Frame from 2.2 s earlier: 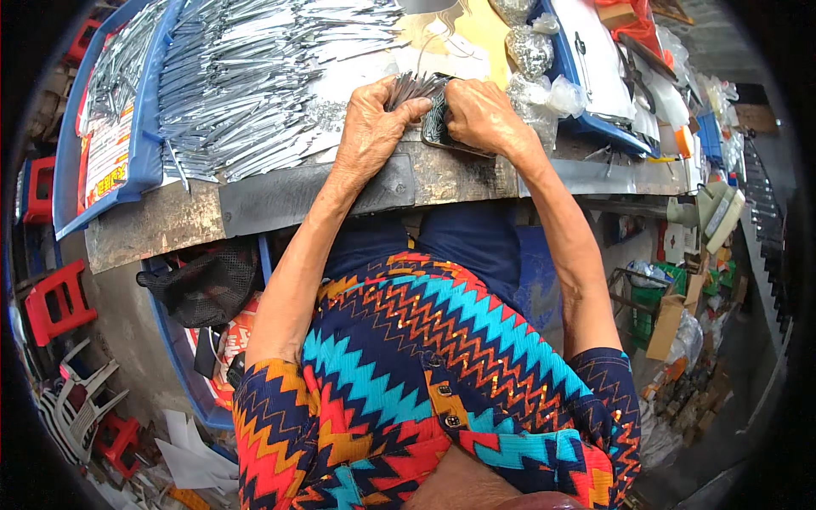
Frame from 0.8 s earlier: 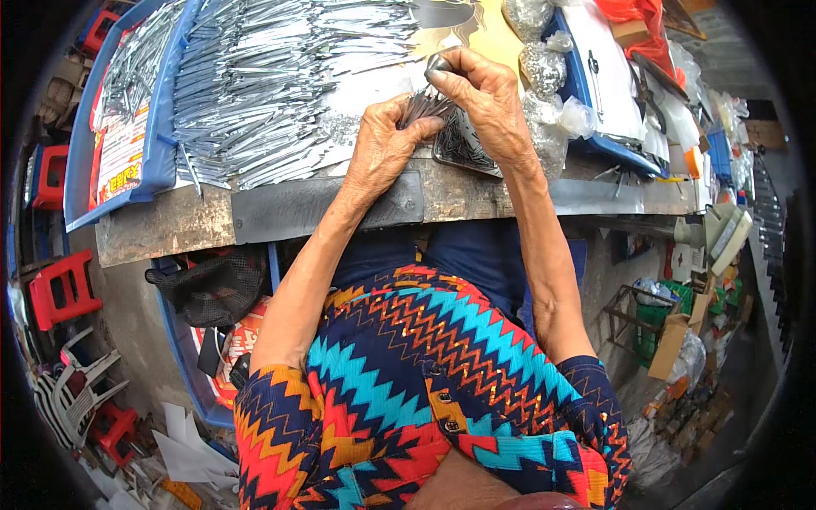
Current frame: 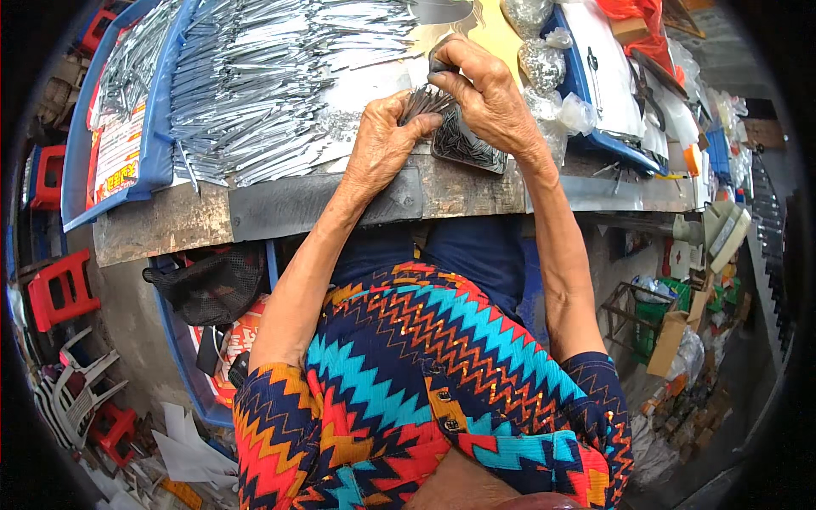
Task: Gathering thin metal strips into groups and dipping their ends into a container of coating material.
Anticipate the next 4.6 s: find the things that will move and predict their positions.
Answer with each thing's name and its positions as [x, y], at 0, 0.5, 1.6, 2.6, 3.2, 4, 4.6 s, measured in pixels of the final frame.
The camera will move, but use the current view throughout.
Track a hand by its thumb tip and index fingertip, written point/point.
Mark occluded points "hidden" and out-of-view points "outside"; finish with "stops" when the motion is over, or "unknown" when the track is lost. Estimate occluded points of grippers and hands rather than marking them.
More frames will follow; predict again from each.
left hand: [438, 122]/[433, 124] [444, 123]/[441, 124] [432, 123]/[434, 125] [441, 124]/[436, 123] [440, 123]/[434, 125] [428, 119]/[425, 116] [422, 118]/[416, 108]
right hand: [436, 79]/[446, 68] [440, 90]/[444, 72] [421, 91]/[436, 78] [560, 109]/[578, 102] [600, 123]/[616, 116] [592, 183]/[608, 185] [608, 207]/[601, 211]

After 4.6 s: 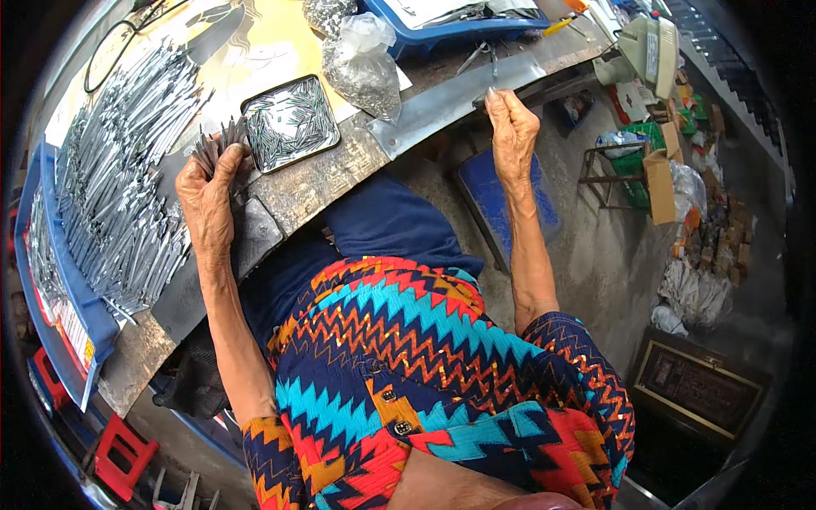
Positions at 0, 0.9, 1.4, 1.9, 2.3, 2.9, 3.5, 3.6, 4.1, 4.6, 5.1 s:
left hand: [236, 149]/[233, 141] [235, 147]/[231, 140] [237, 145]/[234, 142] [241, 148]/[241, 144] [244, 148]/[245, 156] [248, 154]/[248, 151] [246, 151]/[247, 140] [245, 149]/[248, 143] [247, 148]/[249, 148] [231, 141]/[207, 136] [234, 142]/[216, 139]
right hand: [488, 96]/[485, 103] [486, 128]/[483, 117] [489, 123]/[484, 110] [371, 115]/[367, 109] [227, 121]/[226, 111] [210, 123]/[216, 111] [207, 127]/[208, 114] [207, 122]/[210, 112] [218, 135]/[207, 131] [217, 129]/[212, 121] [218, 130]/[215, 126]

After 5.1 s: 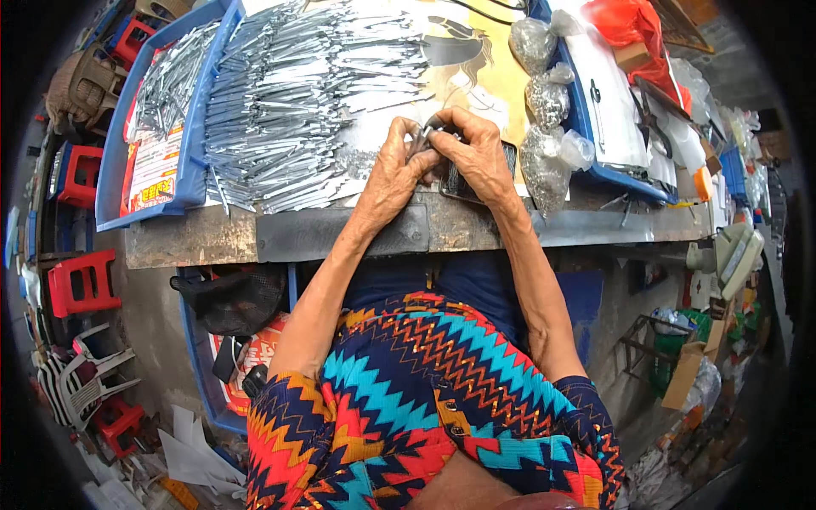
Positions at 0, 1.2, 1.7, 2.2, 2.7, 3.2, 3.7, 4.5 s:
pair of thin metal strips: hidden hidden hidden [428, 65] [414, 136] [421, 138] [426, 142] [436, 150]
left hand: [438, 152]/[423, 137] [379, 18]/[384, 11] [372, 22]/[376, 18] [446, 83]/[450, 80] [436, 146]/[444, 139] [435, 147]/[448, 137] [436, 147]/[433, 147] [444, 158]/[439, 156]
right hand: [436, 135]/[432, 129] [497, 173]/[499, 157] [496, 155]/[496, 146] [486, 157]/[488, 149] [486, 155]/[487, 141] [489, 151]/[491, 143] [464, 145]/[455, 141] [457, 129]/[449, 134]

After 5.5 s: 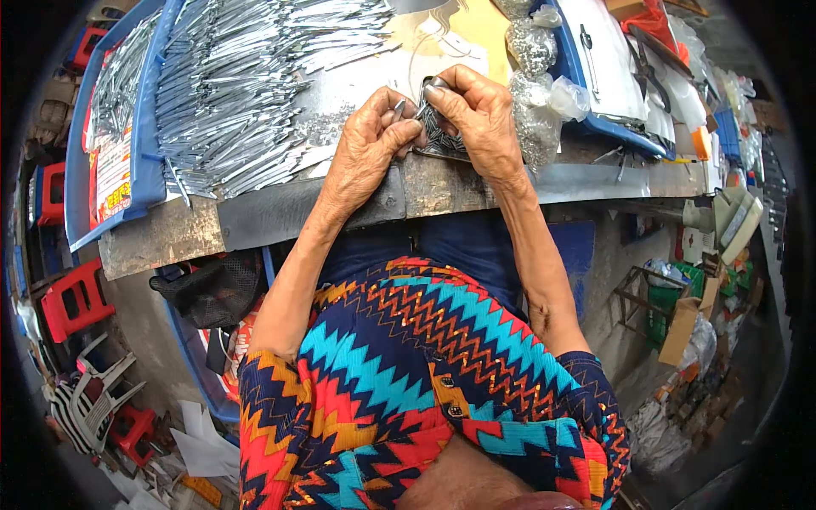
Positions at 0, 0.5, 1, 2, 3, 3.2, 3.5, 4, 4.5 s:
pair of thin metal strips: [409, 112] [402, 111] [391, 99] [391, 99] [404, 105] [407, 106] [407, 107] [408, 106] hidden
left hand: [419, 122]/[414, 119] [414, 125]/[409, 119] [400, 110]/[398, 105] [403, 112]/[398, 107] [414, 117]/[416, 108] [414, 120]/[418, 112] stops
right hand: [429, 93]/[430, 98] [449, 88]/[450, 86] [437, 88]/[445, 83] [481, 108]/[490, 109] [466, 93]/[468, 89] [459, 89]/[467, 88] [458, 90]/[464, 86] [459, 106]/[465, 90] [466, 100]/[475, 91]

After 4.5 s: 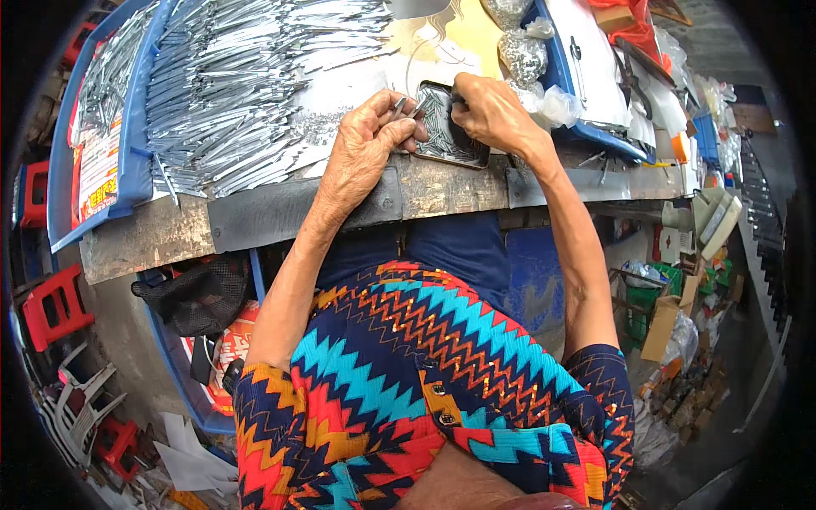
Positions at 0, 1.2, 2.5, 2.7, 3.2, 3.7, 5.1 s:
pair of thin metal strips: hidden [395, 98] [417, 117] [420, 118] [424, 120] [424, 124] hidden
right hand: [459, 104]/[468, 96] [428, 113]/[424, 123] [429, 88]/[425, 93] [429, 95]/[428, 93] [436, 101]/[437, 97] [439, 107]/[443, 101] [447, 107]/[452, 100]

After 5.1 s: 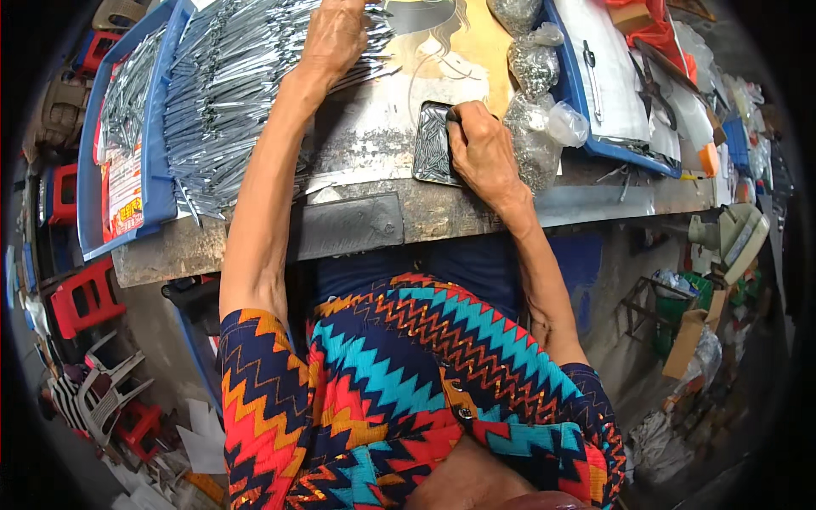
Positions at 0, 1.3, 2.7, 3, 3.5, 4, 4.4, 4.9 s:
small bunch of shiny metal strips: hidden hidden hidden hidden hidden hidden [139, 123] [143, 94]
left hand: [352, 22]/[368, 0] [274, 218]/[272, 197] [164, 109]/[135, 112] [164, 106]/[146, 109] [165, 105]/[154, 107] [166, 103]/[155, 106] [138, 100]/[141, 107] [142, 79]/[154, 59]
right hand: [455, 126]/[461, 118] [467, 126]/[468, 115] [483, 145]/[486, 129] [479, 142]/[483, 127] [473, 141]/[475, 130] [467, 135]/[474, 126] stops

